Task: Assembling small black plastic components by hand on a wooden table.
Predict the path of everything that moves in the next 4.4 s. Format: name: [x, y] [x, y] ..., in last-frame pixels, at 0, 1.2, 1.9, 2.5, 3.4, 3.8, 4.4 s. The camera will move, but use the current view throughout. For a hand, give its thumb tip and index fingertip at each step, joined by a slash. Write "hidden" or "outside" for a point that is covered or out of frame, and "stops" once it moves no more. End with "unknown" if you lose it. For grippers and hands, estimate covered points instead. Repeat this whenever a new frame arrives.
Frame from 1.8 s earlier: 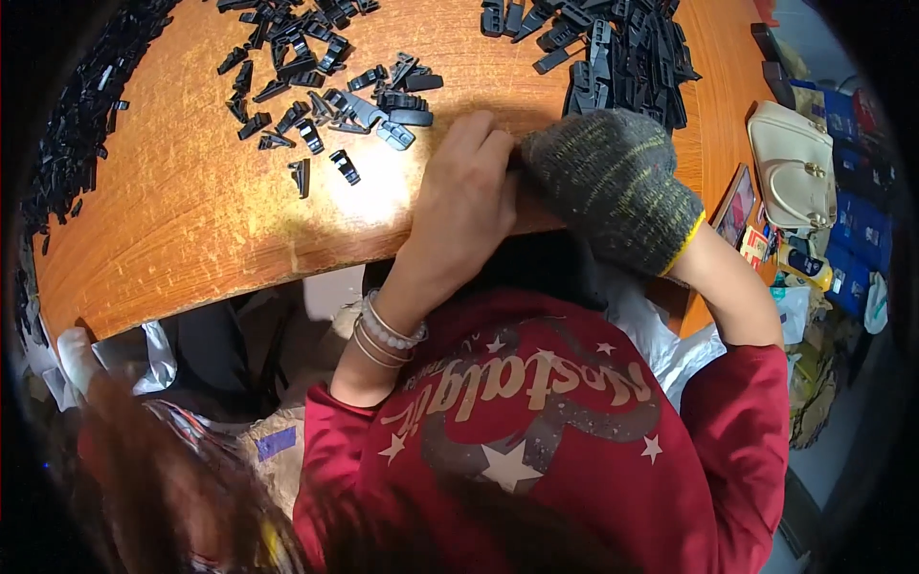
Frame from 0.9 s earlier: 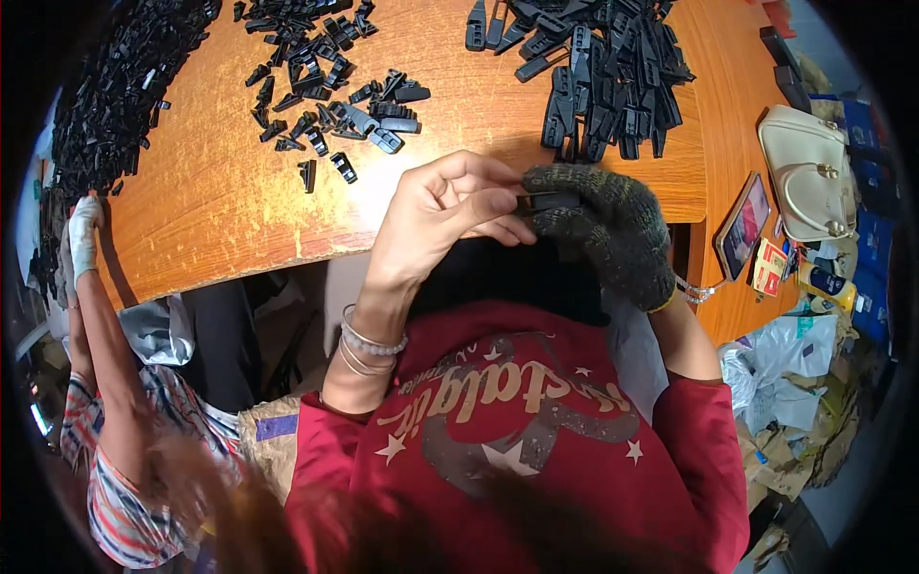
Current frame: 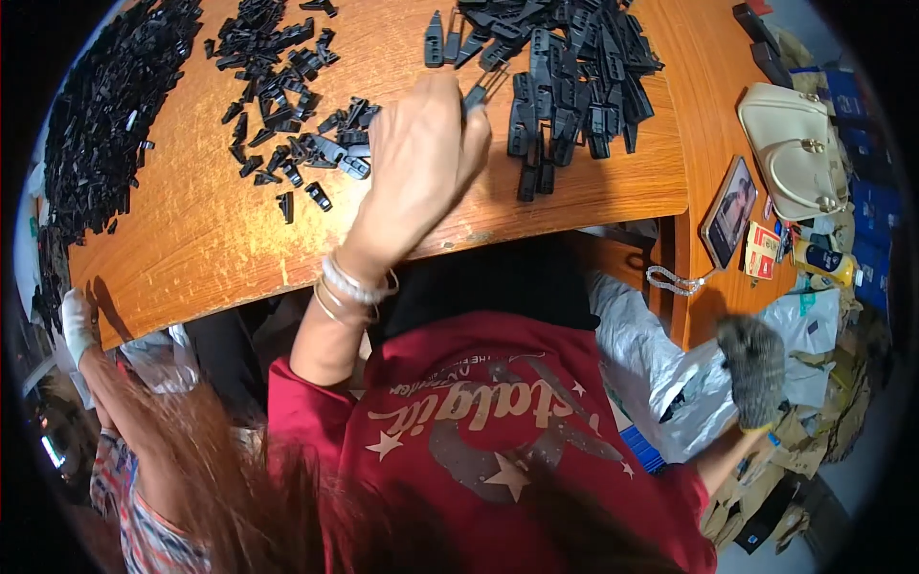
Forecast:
black plastic strap with wire loop: [481, 92] [499, 197] [486, 191] [461, 198] [493, 197] hidden hidden
small black clip: hidden hidden hidden [435, 196] [461, 196] [438, 203] hidden
left hand: [480, 111]/[451, 117] [426, 142]/[430, 122] [454, 215]/[452, 200] [452, 230]/[456, 204] [453, 200]/[448, 189] [437, 210]/[446, 192] [441, 204]/[444, 187]
right hand: [725, 334]/[723, 326] [494, 238]/[470, 214] [477, 235]/[460, 193] [465, 237]/[442, 198] [494, 222]/[494, 183] [483, 214]/[492, 196] [478, 224]/[482, 206]

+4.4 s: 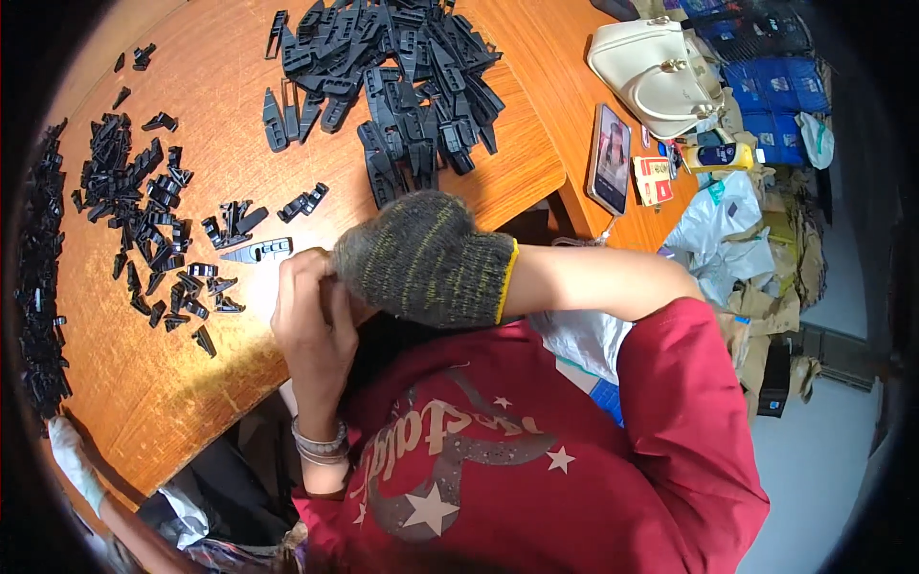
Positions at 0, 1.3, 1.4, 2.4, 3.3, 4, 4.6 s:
small black clip: [303, 202] [303, 202] [303, 202] [303, 202] [356, 227] [346, 238] hidden
left hand: [333, 279]/[328, 263] [332, 198]/[327, 200] [340, 197]/[337, 198] [369, 234]/[367, 238] [339, 241]/[336, 225] [335, 254]/[337, 228] [360, 262]/[347, 231]
right hand: [373, 283]/[370, 264] [684, 261]/[686, 257] [682, 281]/[687, 277] [416, 246]/[391, 186] [404, 231]/[396, 207] [389, 253]/[381, 231] [388, 251]/[397, 238]

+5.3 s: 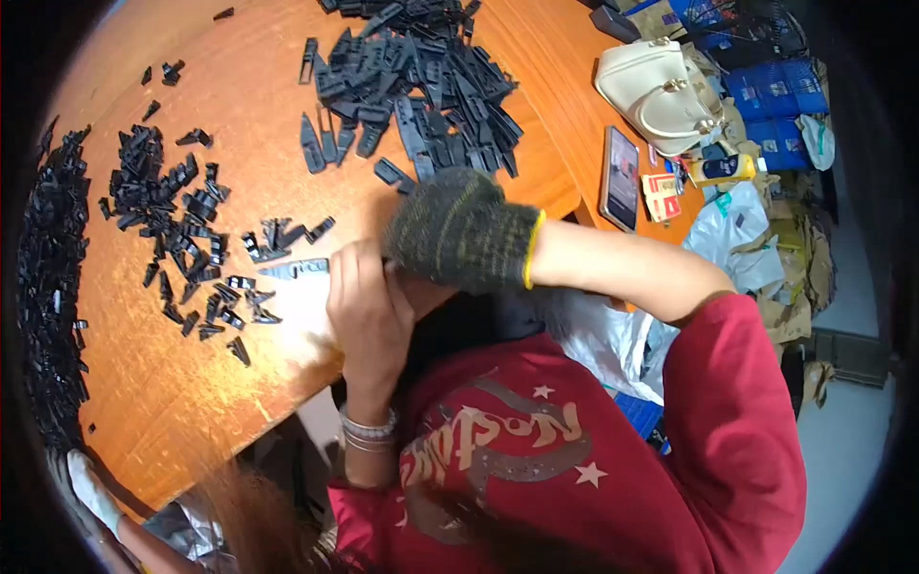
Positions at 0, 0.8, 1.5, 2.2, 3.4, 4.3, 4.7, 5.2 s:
black plastic strap with wire loop: [395, 177] [395, 177] [388, 172] [463, 258] [415, 274] hidden hidden hidden
small black clip: [320, 230] [320, 230] [320, 230] [320, 230] [396, 281] [381, 287] hidden hidden
left hand: [385, 267]/[379, 239] [421, 286]/[413, 263] [398, 208]/[404, 179] [334, 271]/[328, 260] [393, 289]/[385, 282] [378, 293]/[371, 280] [403, 323]/[393, 300] [428, 268]/[422, 274]
right hand: [419, 231]/[430, 225] [454, 302]/[430, 271] [680, 313]/[684, 315] [474, 287]/[456, 247] [435, 279]/[434, 258] [407, 298]/[415, 274] [441, 342]/[411, 306] [690, 276]/[699, 270]

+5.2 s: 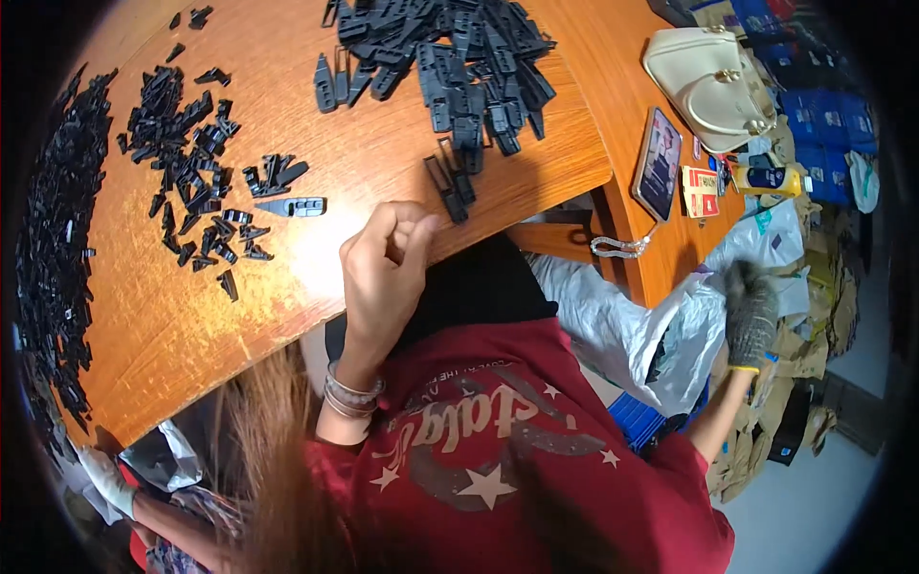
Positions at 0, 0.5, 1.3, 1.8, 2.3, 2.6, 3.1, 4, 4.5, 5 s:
black plastic strap with wire loop: [447, 191] [449, 202] [478, 226] [453, 234] [440, 231] [446, 224] [439, 222] [456, 233] [466, 239] [469, 245]
small black clip: [253, 179] [253, 179] [253, 179] [304, 194] [359, 211] [357, 229] [381, 230] [403, 245] [417, 254] [438, 254]
left hand: [434, 222]/[426, 229] [426, 203]/[436, 177] [439, 259]/[448, 237] [281, 169]/[261, 171] [373, 213]/[356, 212] [347, 232]/[349, 205] [375, 240]/[368, 216] [395, 250]/[386, 231] [401, 260]/[404, 238] [421, 253]/[420, 228]
right hand: [718, 283]/[728, 278] [685, 333]/[692, 331] [634, 242]/[616, 224] [455, 258]/[445, 229] [447, 250]/[439, 223] [450, 249]/[442, 220] [451, 250]/[437, 218] [421, 249]/[406, 227] [470, 254]/[459, 216] [477, 263]/[467, 230]

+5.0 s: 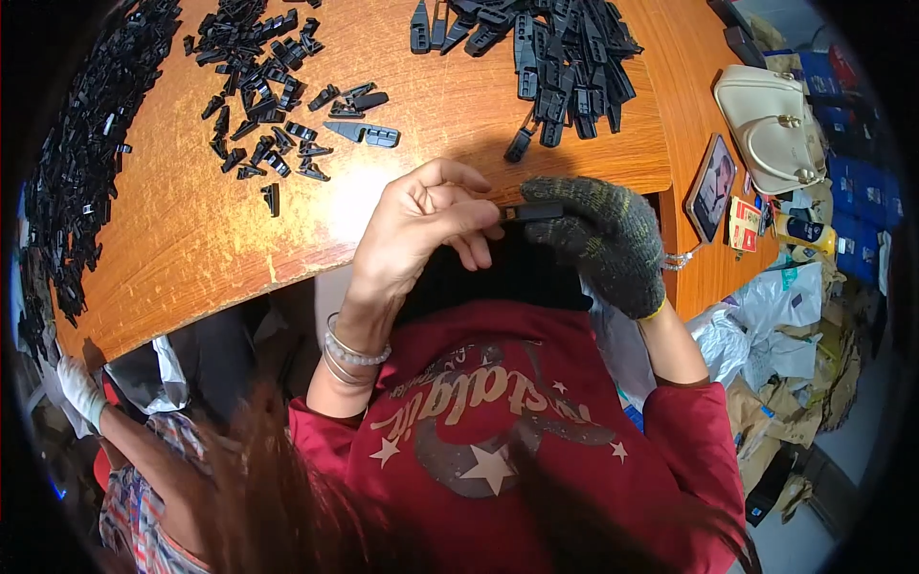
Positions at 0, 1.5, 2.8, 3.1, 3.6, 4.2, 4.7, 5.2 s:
pointed black plastic strap: [363, 133] [523, 159] [484, 174] [479, 177] hidden hidden [483, 163] [492, 182]
small black clip: [369, 100] hidden [448, 173] [446, 176] [448, 173] [451, 170] [444, 169] [458, 187]
left hand: [487, 209]/[488, 185] [373, 109]/[365, 99] [435, 182]/[436, 150] [443, 183]/[437, 151] [448, 198]/[433, 161] [452, 181]/[428, 148] [446, 178]/[418, 148] [436, 181]/[443, 159]
right hand: [538, 232]/[533, 199] [537, 182]/[512, 156] [492, 193]/[498, 169] [496, 190]/[499, 169] [465, 200]/[474, 187] [480, 175]/[486, 158] [485, 173]/[490, 149] [480, 203]/[479, 171]

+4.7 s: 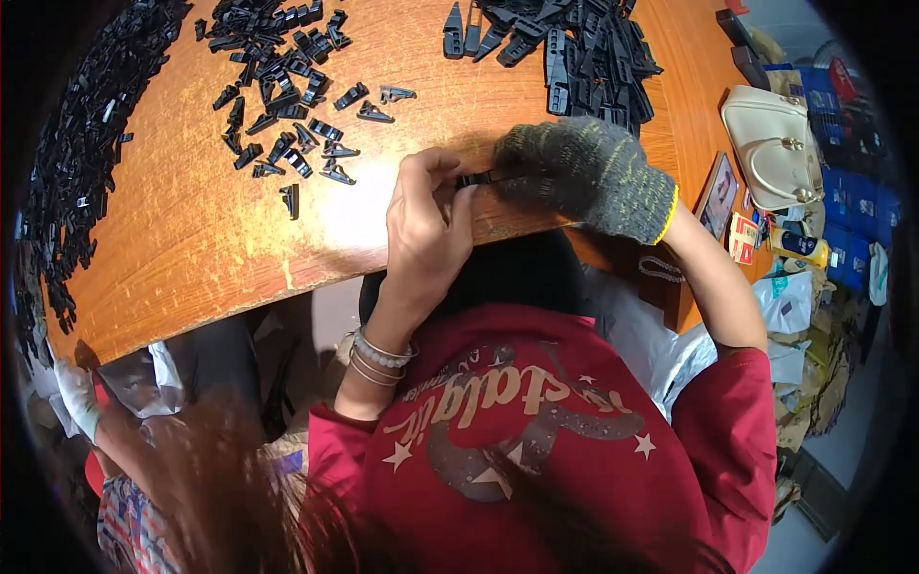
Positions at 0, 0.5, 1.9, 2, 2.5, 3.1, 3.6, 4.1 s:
pointed black plastic strap: [505, 174] [516, 195] hidden hidden hidden hidden hidden hidden
small black clip: [472, 179] [490, 200] hidden hidden hidden hidden hidden hidden
black plastic strap with wire loop: hidden hidden [523, 185] [524, 184] [548, 180] [522, 182] [510, 180] [496, 177]
small black clip: [396, 93] [396, 93] [396, 93] [396, 93] [443, 131] [494, 177] [482, 175] [469, 173]
left hand: [470, 188]/[446, 156] [468, 192]/[472, 170] [522, 211]/[522, 201] [507, 211]/[510, 206] [449, 144]/[454, 140] [483, 188]/[489, 173] [476, 199]/[484, 180] [469, 188]/[464, 174]
right hand: [511, 186]/[515, 161] [509, 216]/[506, 184] [550, 229]/[545, 186] [542, 223]/[535, 180] [540, 196]/[540, 165] [531, 198]/[530, 175] [500, 223]/[513, 208] [513, 192]/[512, 158]

